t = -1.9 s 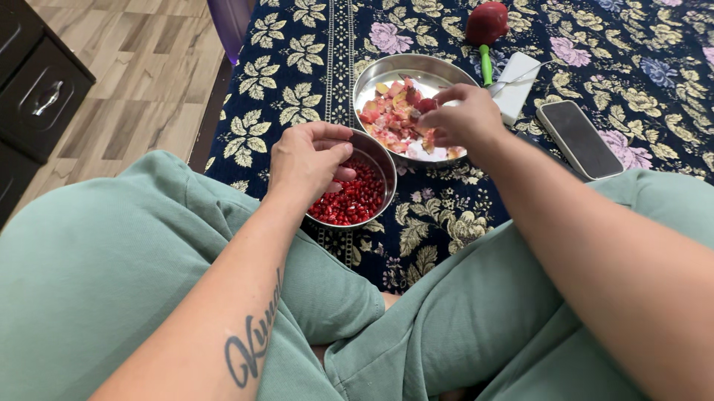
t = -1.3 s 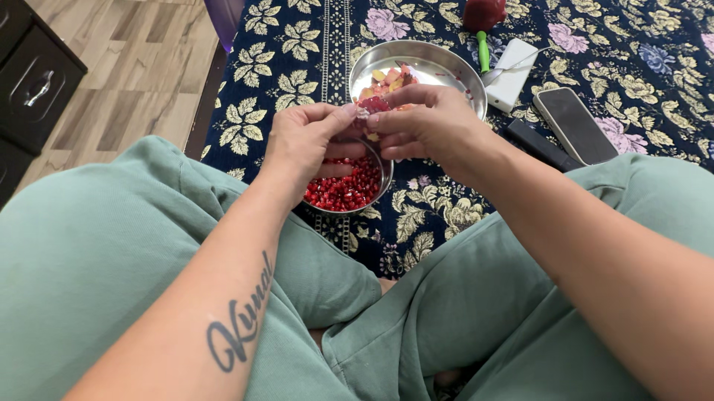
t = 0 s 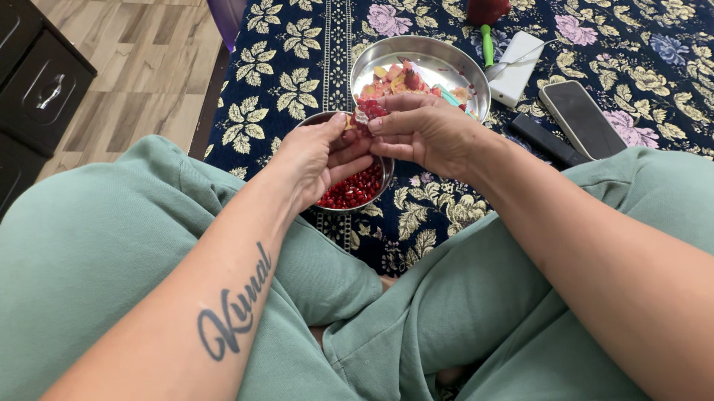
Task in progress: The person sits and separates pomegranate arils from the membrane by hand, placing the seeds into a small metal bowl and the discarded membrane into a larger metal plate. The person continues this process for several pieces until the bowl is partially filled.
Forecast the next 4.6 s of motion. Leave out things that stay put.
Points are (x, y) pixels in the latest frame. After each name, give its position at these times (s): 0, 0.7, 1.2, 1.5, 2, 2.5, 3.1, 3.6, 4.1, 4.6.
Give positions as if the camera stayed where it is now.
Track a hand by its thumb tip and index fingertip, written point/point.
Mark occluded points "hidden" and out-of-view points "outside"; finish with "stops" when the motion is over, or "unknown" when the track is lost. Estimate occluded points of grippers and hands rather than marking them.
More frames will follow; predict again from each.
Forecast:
pomegranate piece with red arils: (367, 114) (456, 61) (451, 68) (452, 64) (448, 65) (447, 66) (451, 70) stops
left hand: (338, 116)/(352, 125) (371, 108)/(362, 110) (394, 94)/(403, 84) (351, 114)/(359, 81) (342, 147)/(338, 103) (397, 179)/(397, 184) (416, 105)/(414, 98) (401, 141)/(407, 134) (398, 173)/(388, 165) (390, 167)/(381, 159)
right hand: (377, 123)/(371, 106) (458, 74)/(458, 57) (459, 78)/(460, 66) (459, 73)/(457, 63) (453, 77)/(454, 63) (452, 76)/(454, 64) (456, 78)/(454, 69) (451, 84)/(445, 71) stops

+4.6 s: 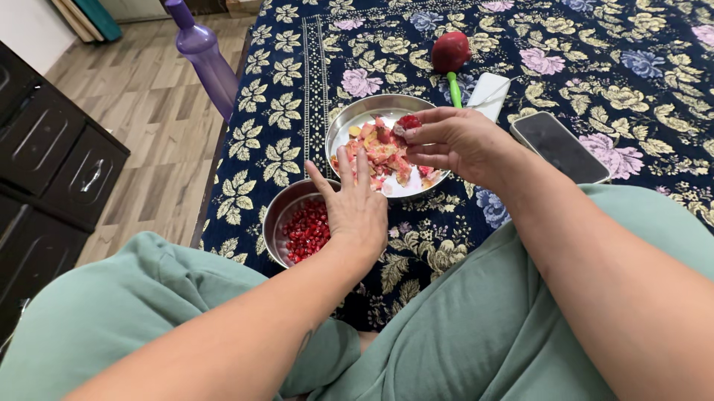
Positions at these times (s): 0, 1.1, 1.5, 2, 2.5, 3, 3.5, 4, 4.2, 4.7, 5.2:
pomegranate piece with red arils: (407, 125) (371, 149) (335, 195) (325, 191) (319, 195) (318, 194) (313, 186) (319, 183) (321, 183) (334, 191) (345, 205)
left hand: (372, 213)/(365, 205) (367, 175)/(359, 137) (330, 210)/(336, 190) (319, 204)/(320, 183) (312, 206)/(314, 183) (310, 203)/(313, 185) (301, 198)/(308, 178) (304, 182)/(308, 175) (304, 182)/(311, 179) (299, 188)/(316, 188) (366, 150)/(370, 144)
right hand: (412, 134)/(409, 122) (385, 153)/(375, 144) (346, 198)/(333, 193) (337, 181)/(325, 190) (330, 188)/(320, 190) (331, 187)/(324, 191) (322, 194)/(317, 178) (323, 190)/(326, 161) (325, 189)/(322, 172) (335, 199)/(328, 181) (350, 199)/(356, 186)

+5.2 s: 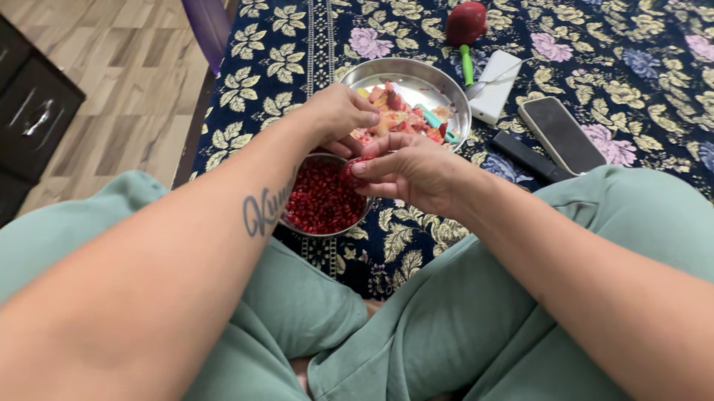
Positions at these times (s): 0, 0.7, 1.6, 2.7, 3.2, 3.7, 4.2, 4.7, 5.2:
pomegranate piece with red arils: (355, 172) (356, 136) (411, 81) (332, 155) (331, 156) (327, 158) stops
left hand: (376, 117)/(378, 112) (302, 171)/(311, 155) (323, 147)/(324, 148) (338, 174)/(336, 154) (332, 167)/(329, 151) (331, 172)/(321, 150) (333, 164)/(322, 144) stops
right hand: (361, 165)/(367, 152) (373, 120)/(361, 127) (428, 71)/(414, 76) (348, 156)/(339, 154) (346, 149)/(338, 153) (401, 141)/(401, 134) (394, 133)/(392, 126) (376, 194)/(391, 185) (406, 155)/(403, 142)

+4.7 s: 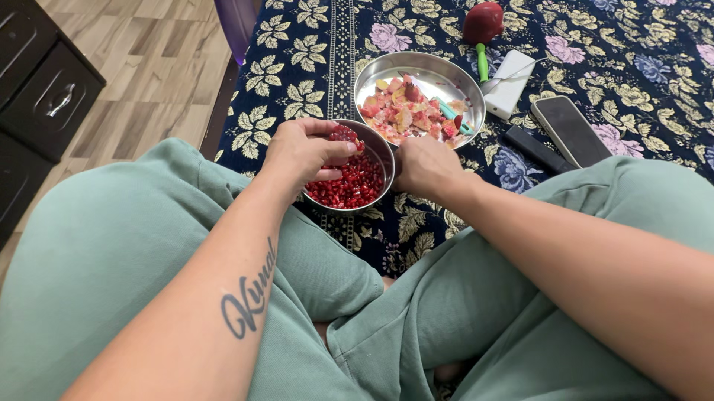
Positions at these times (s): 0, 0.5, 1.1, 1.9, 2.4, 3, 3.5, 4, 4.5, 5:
right hand: (389, 182)/(403, 174) (420, 145)/(418, 133) (400, 163)/(399, 159) (360, 153)/(357, 151) (362, 137)/(351, 141) (355, 138)/(346, 145) (358, 139)/(350, 135) (361, 142)/(353, 131) (357, 156)/(354, 142) (363, 150)/(362, 136)

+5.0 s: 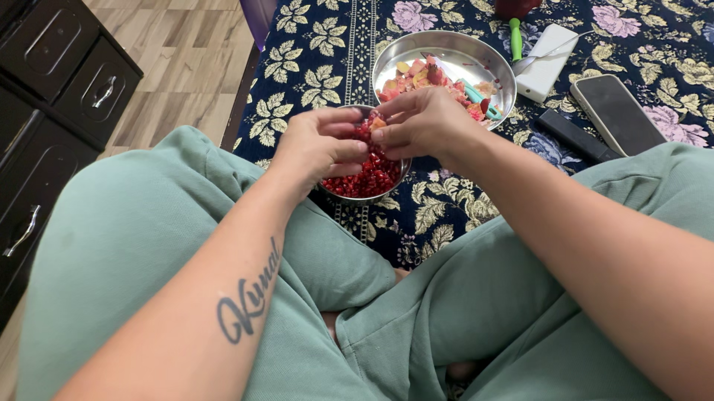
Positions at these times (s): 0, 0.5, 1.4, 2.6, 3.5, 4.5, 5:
left hand: (362, 147)/(359, 122) (364, 134)/(361, 134) (352, 138)/(364, 115) (359, 125)/(362, 115) (361, 124)/(366, 120) (362, 125)/(366, 119) (375, 133)/(369, 132)
right hand: (377, 135)/(377, 120) (383, 129)/(385, 117) (379, 128)/(371, 117) (377, 139)/(378, 122) (378, 131)/(384, 127) (391, 122)/(387, 114) (389, 127)/(387, 124)

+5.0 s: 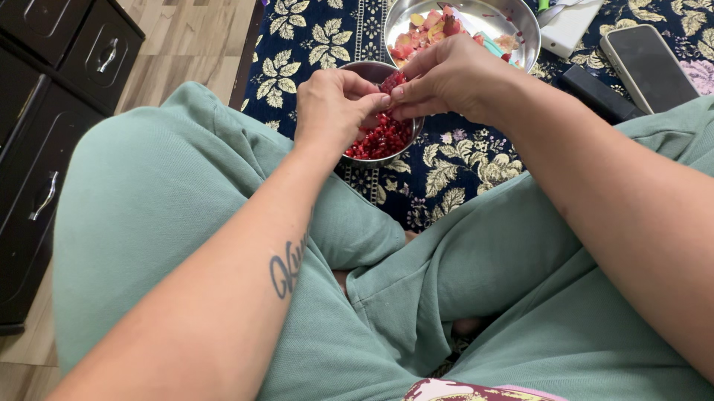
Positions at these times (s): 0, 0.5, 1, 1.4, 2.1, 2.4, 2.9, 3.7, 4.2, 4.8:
pomegranate piece with red arils: (392, 86) (390, 91) (391, 93) (393, 87) (387, 91) (385, 96) (383, 101) (385, 83) (383, 82) (393, 71)
left hand: (383, 97)/(377, 96) (383, 99)/(385, 87) (376, 104)/(382, 90) (383, 83)/(387, 85) (376, 93)/(380, 81) (377, 88)/(376, 82) (363, 97)/(377, 85) (378, 84)/(376, 80) (370, 76)/(378, 71) (378, 82)/(375, 70)
right hand: (398, 90)/(397, 87) (399, 98)/(395, 88) (399, 108)/(397, 84) (401, 91)/(392, 81) (395, 96)/(393, 85) (392, 101)/(390, 89) (396, 112)/(390, 86) (394, 82)/(386, 69) (394, 77)/(384, 64) (402, 67)/(388, 54)

